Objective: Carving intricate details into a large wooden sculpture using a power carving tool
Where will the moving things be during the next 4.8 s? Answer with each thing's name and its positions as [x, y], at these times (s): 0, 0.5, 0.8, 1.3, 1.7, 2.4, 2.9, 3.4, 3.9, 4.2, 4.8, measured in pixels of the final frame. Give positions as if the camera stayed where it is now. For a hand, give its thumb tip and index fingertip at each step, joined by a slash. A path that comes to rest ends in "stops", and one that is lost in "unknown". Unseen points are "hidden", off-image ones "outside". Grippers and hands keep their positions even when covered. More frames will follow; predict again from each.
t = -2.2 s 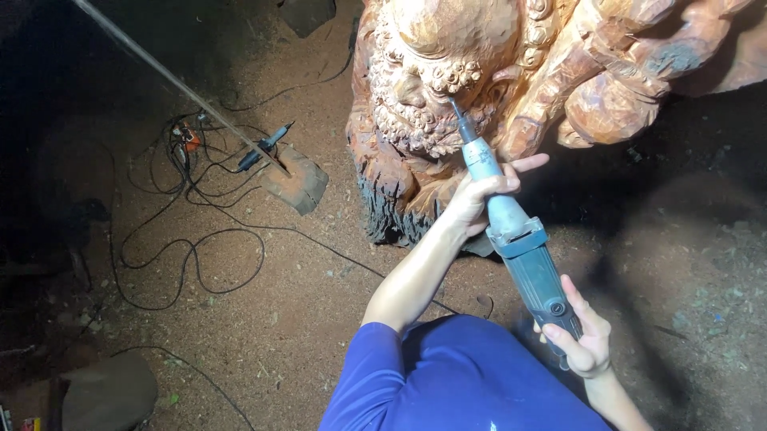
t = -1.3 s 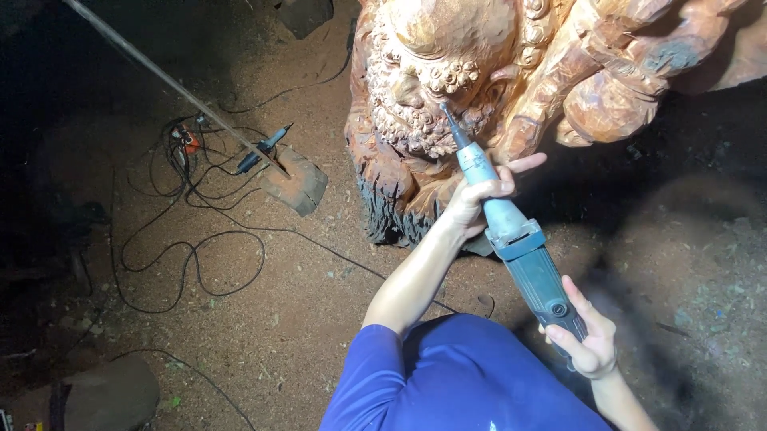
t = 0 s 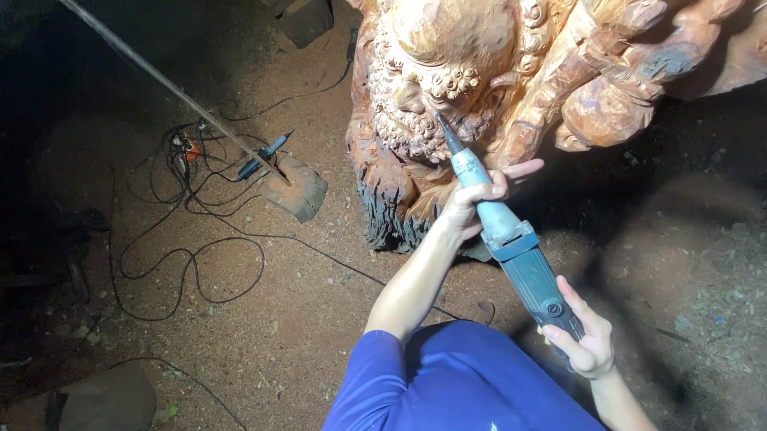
left hand: [510, 194]/[501, 185] [510, 193]/[514, 193] [513, 193]/[506, 194] [508, 193]/[505, 194] [510, 195]/[530, 168] [508, 197]/[509, 194] [507, 205]/[515, 196] [502, 200]/[502, 203] stops
right hand: [549, 330]/[564, 283] [549, 332]/[565, 284] [551, 333]/[568, 284] [550, 330]/[565, 282] [550, 333]/[567, 285] [549, 333]/[565, 285] [557, 340]/[574, 296] [552, 337]/[569, 290] stops

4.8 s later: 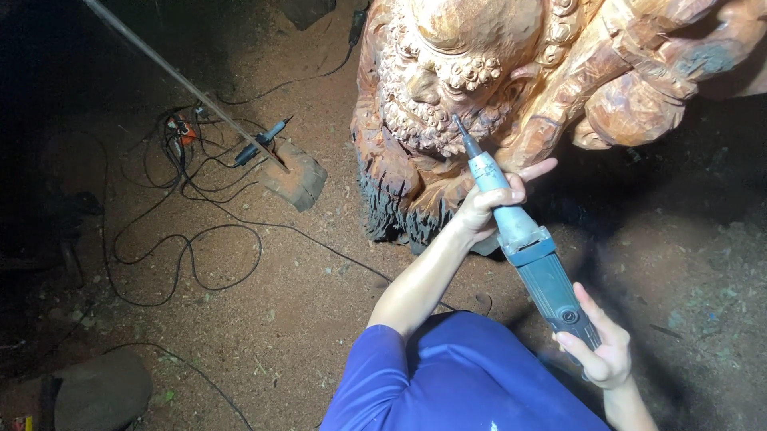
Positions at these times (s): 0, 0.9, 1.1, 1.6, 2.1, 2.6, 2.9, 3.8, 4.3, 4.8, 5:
large teal and silver die grinder: [525, 243] [528, 244] [526, 244] [534, 246] [532, 239] [532, 237] [534, 238] [547, 231] [549, 231] [546, 228] [553, 238]
left hand: [520, 197]/[518, 201] [522, 197]/[519, 200] [521, 198]/[518, 201] [539, 199]/[550, 188] [535, 192]/[528, 196] [536, 190]/[528, 192] [538, 189]/[536, 190] [550, 182]/[545, 182] [555, 180]/[549, 181] [556, 177]/[549, 177] [557, 189]/[553, 192]
right hand: [562, 336]/[581, 290] [567, 337]/[586, 290] [566, 338]/[584, 291] [557, 336]/[583, 293] [558, 332]/[583, 287] [559, 330]/[583, 285] [558, 331]/[583, 285] [581, 324]/[601, 277] [577, 326]/[598, 277] [573, 328]/[594, 278] [583, 334]/[603, 286]

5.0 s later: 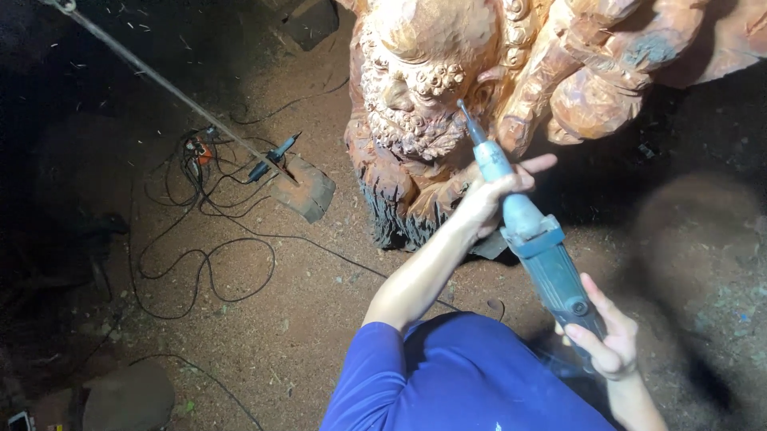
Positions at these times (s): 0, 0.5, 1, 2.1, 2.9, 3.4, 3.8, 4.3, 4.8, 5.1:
large teal and silver die grinder: [532, 233] [560, 212] [558, 210] [554, 213] [554, 212] [555, 213] [555, 211] [600, 247] [655, 231] [580, 220]
left hand: [528, 185]/[525, 187] [540, 163]/[555, 147] [538, 159]/[550, 148] [537, 167]/[549, 159] [537, 165]/[531, 170] [540, 168]/[553, 159] [539, 162]/[539, 158] [576, 213]/[595, 212] [636, 202]/[644, 211] [562, 175]/[574, 154]
right hand: [571, 329]/[588, 280] [631, 308]/[640, 253] [632, 305]/[639, 249] [629, 307]/[634, 252] [627, 307]/[633, 252] [626, 308]/[634, 253] [626, 305]/[633, 251] [724, 331]/[680, 257] outside/[737, 236] [668, 316]/[668, 251]

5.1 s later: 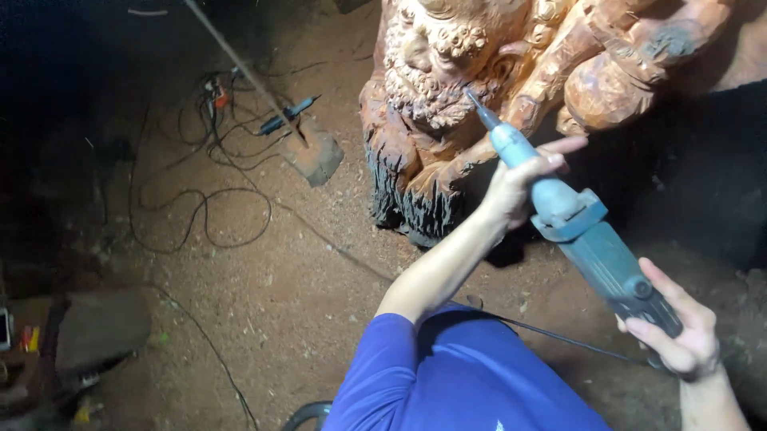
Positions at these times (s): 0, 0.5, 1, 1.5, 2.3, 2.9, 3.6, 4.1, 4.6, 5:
large teal and silver die grinder: [568, 214] [550, 197] [556, 195] [562, 193] [563, 193] [562, 191] [597, 186] [587, 183] stops
left hand: [558, 162]/[576, 145] [543, 146]/[560, 132] [549, 145]/[567, 132] [547, 144]/[568, 133] [550, 145]/[552, 150] [549, 145]/[548, 148] [577, 139]/[589, 141] [563, 138]/[572, 134] [565, 139]/[580, 132] [568, 138]/[581, 133]
right hand: [631, 323]/[647, 262] [600, 312]/[622, 257] [607, 308]/[629, 253] [627, 304]/[643, 249] [630, 305]/[646, 248] [633, 303]/[649, 247] [674, 309]/[699, 242] [665, 303]/[684, 234] stops

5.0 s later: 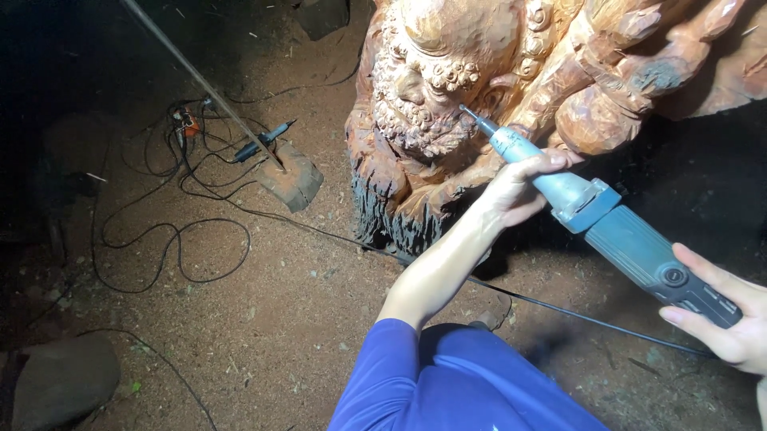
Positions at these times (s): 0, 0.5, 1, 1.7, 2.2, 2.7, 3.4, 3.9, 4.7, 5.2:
large teal and silver die grinder: [585, 204] [586, 204] [585, 205] [584, 206] [580, 209] [573, 212] [567, 212] [567, 213] [460, 289] [556, 265]
left hand: [562, 163]/[573, 158] [564, 162]/[572, 157] [566, 163]/[571, 158] [569, 164]/[572, 158] [566, 166]/[572, 159] [562, 169]/[570, 162] [560, 169]/[569, 161] [560, 169]/[566, 165] [442, 247]/[446, 242] [565, 217]/[571, 196]
right hand: [669, 314]/[680, 248] [667, 314]/[680, 251] [664, 315]/[678, 253] [654, 319]/[673, 259] [645, 325]/[668, 267] [629, 332]/[654, 276] [615, 335]/[646, 280] [613, 335]/[643, 281] [521, 370]/[518, 318] [594, 375]/[621, 318]

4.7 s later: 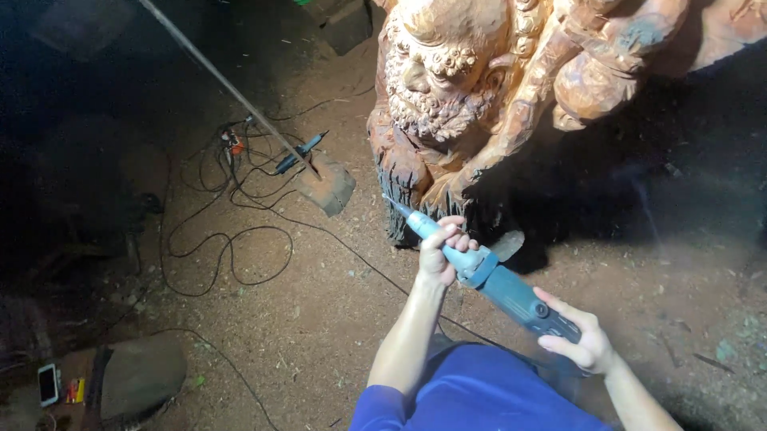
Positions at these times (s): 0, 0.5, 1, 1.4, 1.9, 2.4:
large teal and silver die grinder: [477, 266] [564, 233] [546, 192] [543, 194] stops
left hand: [455, 226]/[459, 220] [565, 183]/[573, 165] [546, 141]/[547, 136] [543, 143]/[544, 137] [539, 151]/[549, 133] [537, 153]/[545, 131]
right hand: [543, 342]/[539, 293] [613, 339]/[637, 281] [577, 304]/[605, 251] [572, 304]/[599, 251] [570, 307]/[595, 257] [572, 307]/[597, 257]

